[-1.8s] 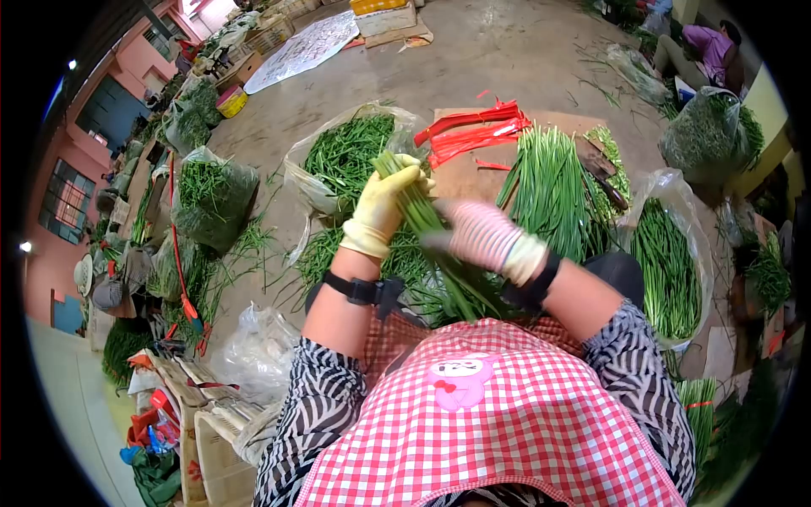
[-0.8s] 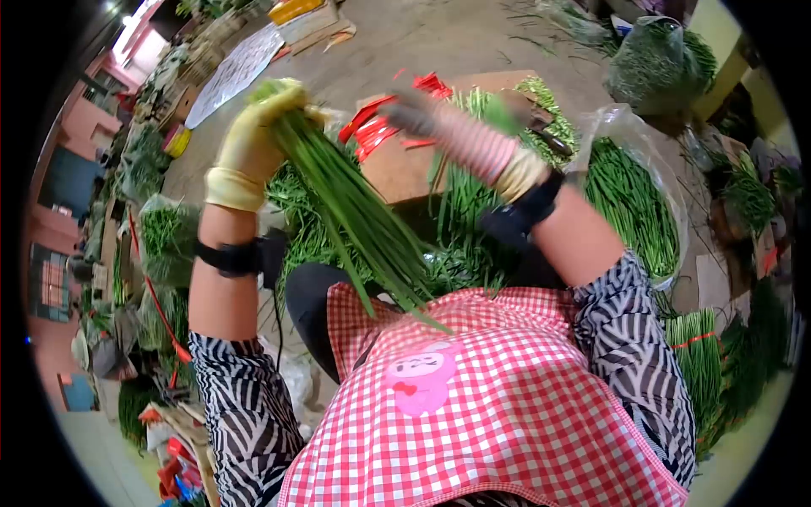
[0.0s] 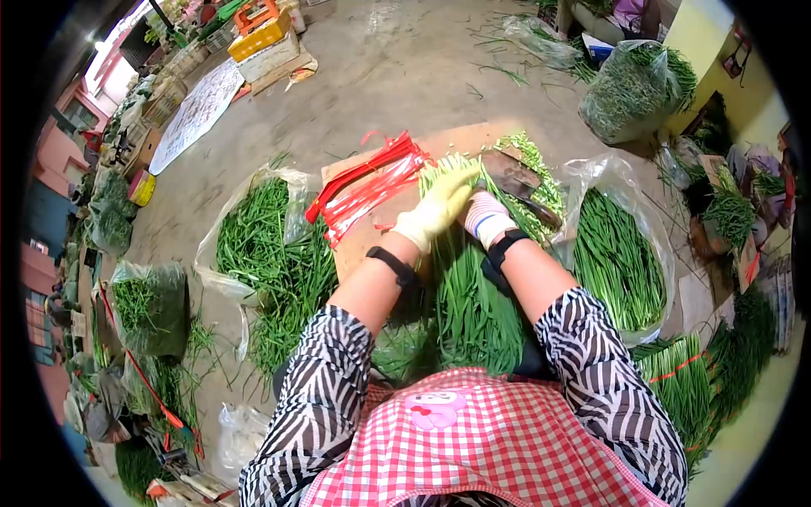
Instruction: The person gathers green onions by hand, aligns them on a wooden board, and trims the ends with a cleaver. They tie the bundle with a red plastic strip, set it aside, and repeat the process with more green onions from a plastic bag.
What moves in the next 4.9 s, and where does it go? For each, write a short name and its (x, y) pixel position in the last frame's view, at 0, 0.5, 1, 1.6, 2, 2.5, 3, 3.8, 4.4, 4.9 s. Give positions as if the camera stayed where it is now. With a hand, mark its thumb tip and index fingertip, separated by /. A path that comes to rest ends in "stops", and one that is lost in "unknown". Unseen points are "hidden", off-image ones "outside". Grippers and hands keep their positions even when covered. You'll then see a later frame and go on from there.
bunch of green onions: (475, 279) (485, 268) (489, 265) (483, 265) (479, 264) (476, 257) (471, 265) (469, 278) stops
single red plastic strip: (383, 228) (383, 228) (383, 228) (393, 232) (399, 234) (408, 237) hidden hidden hidden hidden
left hand: (466, 193)/(472, 175) (484, 219)/(491, 187) (484, 205)/(503, 172) (486, 204)/(505, 170) (468, 188)/(462, 156) (391, 258)/(395, 250) (420, 213)/(420, 219) (453, 207)/(446, 215) (465, 204)/(459, 209) (461, 203)/(461, 217)
right hand: (451, 207)/(459, 193) (521, 206)/(518, 204) (515, 211)/(508, 205) (493, 187)/(499, 189) (489, 186)/(494, 186) (500, 182)/(505, 181) (504, 186)/(508, 182) (461, 206)/(466, 203) (469, 200)/(471, 198) (466, 209)/(464, 204)

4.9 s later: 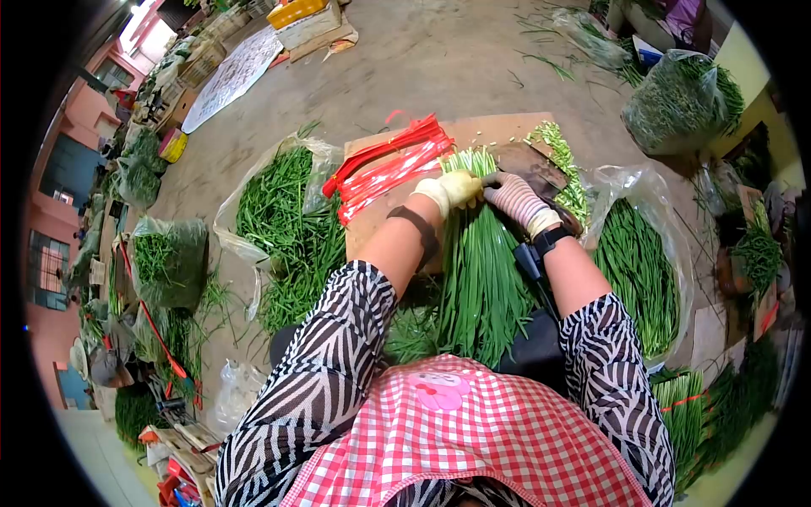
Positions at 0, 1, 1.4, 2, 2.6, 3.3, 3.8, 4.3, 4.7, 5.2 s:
left hand: (481, 184)/(479, 198) (481, 174)/(478, 196) (477, 169)/(477, 195) (486, 182)/(484, 197) (484, 177)/(484, 194) (469, 192)/(474, 190) (477, 192)/(479, 191) (488, 181)/(482, 182) (480, 182)/(479, 196) (482, 181)/(481, 194)
right hand: (485, 190)/(484, 185) (489, 190)/(487, 177) (488, 184)/(492, 179) (488, 174)/(486, 173) (497, 181)/(493, 173) (485, 188)/(493, 186) (477, 189)/(489, 186) (493, 181)/(503, 182) (484, 186)/(495, 186) (489, 180)/(496, 183)

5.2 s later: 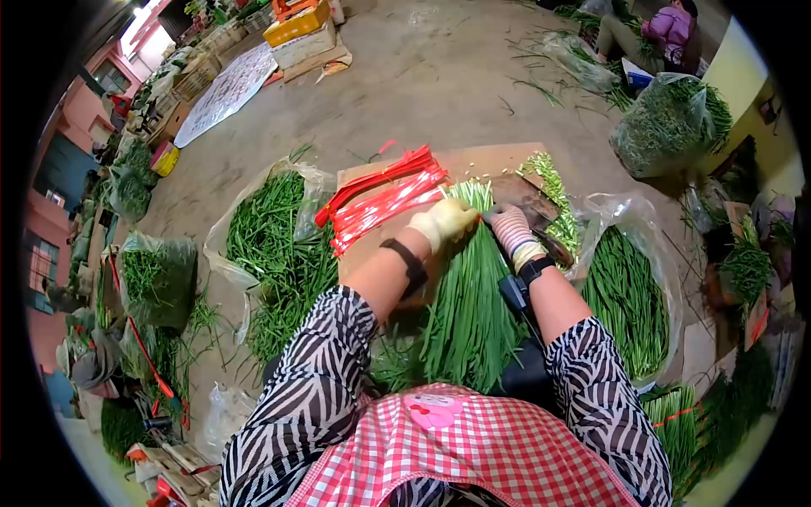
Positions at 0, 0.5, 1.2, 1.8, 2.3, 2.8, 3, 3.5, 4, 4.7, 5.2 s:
left hand: (475, 215)/(473, 227) (483, 213)/(476, 215) (477, 226)/(474, 227) (488, 229)/(489, 226) (481, 207)/(476, 209) (471, 212)/(467, 212) (480, 224)/(474, 225) (477, 215)/(485, 216) (478, 221)/(472, 221) (419, 194)/(418, 195) (427, 196)/(425, 193)
right hand: (480, 213)/(487, 214) (487, 210)/(489, 214) (483, 209)/(490, 208) (474, 198)/(476, 198) (478, 228)/(481, 225) (482, 217)/(486, 216) (478, 208)/(479, 206) (483, 228)/(485, 227) (483, 214)/(486, 212) (477, 235)/(471, 224) (487, 222)/(509, 202)

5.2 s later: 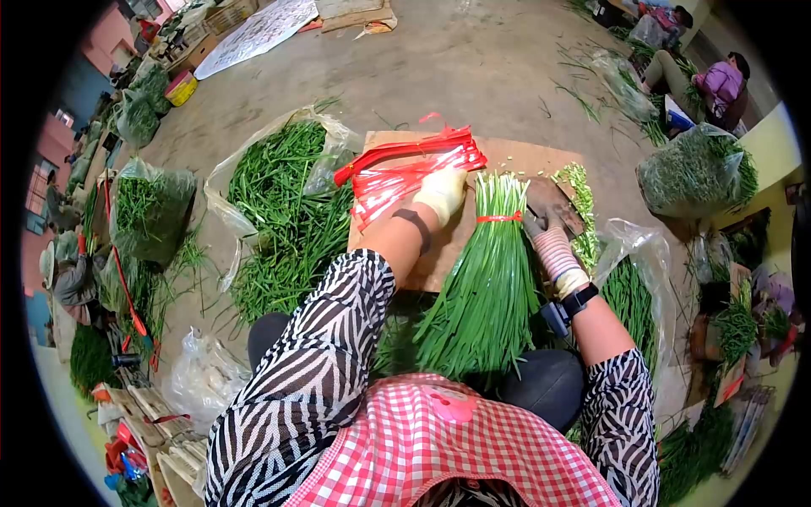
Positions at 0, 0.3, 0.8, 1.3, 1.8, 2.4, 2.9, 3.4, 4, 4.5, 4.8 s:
bunch of green onions: (488, 276) (486, 279) (478, 287) (469, 273) (437, 238) (428, 236) (439, 236) (469, 261) (446, 261) (430, 256) (429, 257)
cleaver: (555, 207) (555, 207) (555, 207) (553, 215) (581, 207) (559, 212) (532, 198) (554, 198) (549, 204) stops
single red plastic strip: (499, 218) (501, 218) (489, 218) (507, 237) hidden hidden hidden (511, 248) (508, 241) (507, 231) (508, 233)
left hand: (462, 179)/(461, 176) (448, 157)/(445, 158) (511, 226)/(511, 216) (534, 271)/(541, 212) (539, 267)/(527, 206) (531, 260)/(524, 222) (534, 265)/(526, 220) (515, 272)/(514, 198) (499, 274)/(496, 211) stops
right hand: (520, 222)/(543, 206) (507, 239)/(534, 213) (486, 260)/(500, 234) (569, 256)/(574, 241) (601, 258)/(602, 258) (584, 262)/(586, 263) (556, 249)/(555, 249) (575, 244)/(575, 241) (543, 242)/(539, 234) (519, 252)/(522, 247) (517, 253)/(521, 247)

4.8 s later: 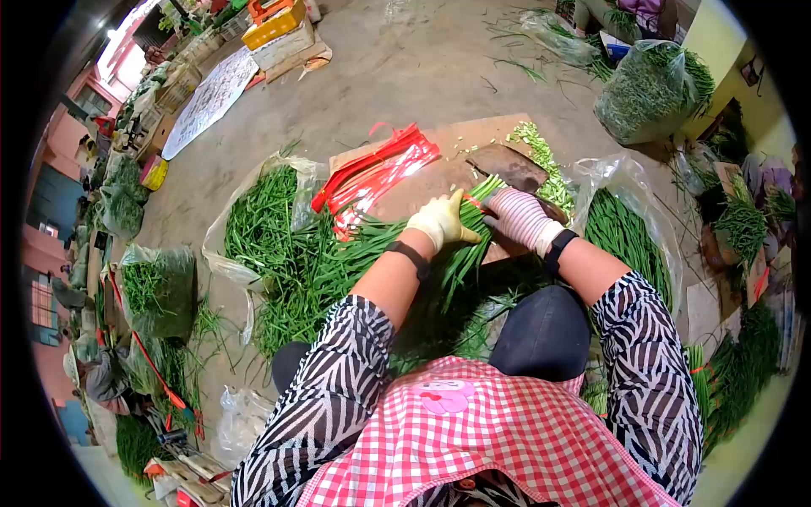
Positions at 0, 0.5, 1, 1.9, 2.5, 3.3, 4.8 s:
bunch of green onions: (412, 247) (415, 246) (400, 246) (401, 243) (395, 243) (377, 258) (273, 433)
single red plastic strip: (475, 203) (475, 202) hidden hidden hidden hidden (210, 359)
left hand: (478, 240)/(459, 191) (479, 237)/(461, 189) (488, 210)/(481, 209) (484, 196)/(474, 199) (476, 204)/(470, 189) (479, 250)/(466, 196) (298, 415)/(317, 364)
right hand: (486, 216)/(490, 210) (491, 213)/(484, 204) (492, 207)/(492, 202) (490, 208)/(486, 196) (482, 212)/(486, 205) (481, 209)/(485, 202) (187, 287)/(207, 271)

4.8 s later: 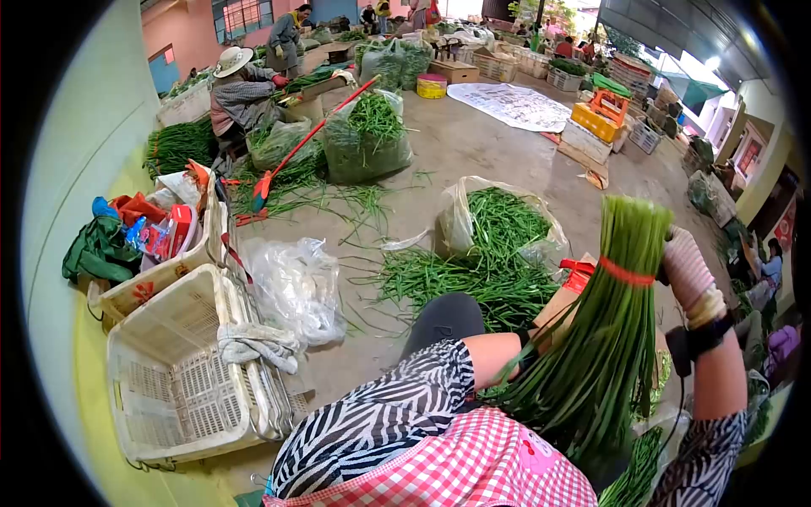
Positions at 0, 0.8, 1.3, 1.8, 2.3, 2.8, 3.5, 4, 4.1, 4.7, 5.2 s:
bunch of green onions: (606, 330) (643, 344) (638, 385) (725, 429) hidden hidden outside hidden hidden hidden hidden
single red plastic strip: (626, 273) (636, 296) (700, 303) (725, 448) hidden hidden outside hidden hidden hidden hidden
bunch of red plastic strips: (577, 274) (577, 274) (577, 274) (577, 274) (577, 274) (577, 274) (577, 274) (577, 274) (577, 274) (585, 293) (569, 285)
left hand: (590, 339)/(625, 330) (628, 229)/(651, 241) (636, 340)/(648, 353) (682, 426)/(727, 381) outside outside (554, 390)/(571, 386) (569, 327)/(568, 325) (577, 313)/(579, 309) (592, 280)/(597, 277) (585, 325)/(595, 319)
right hand: (647, 246)/(646, 252) (669, 248)/(676, 251) (709, 315)/(710, 312) (714, 440)/(742, 418) unknown

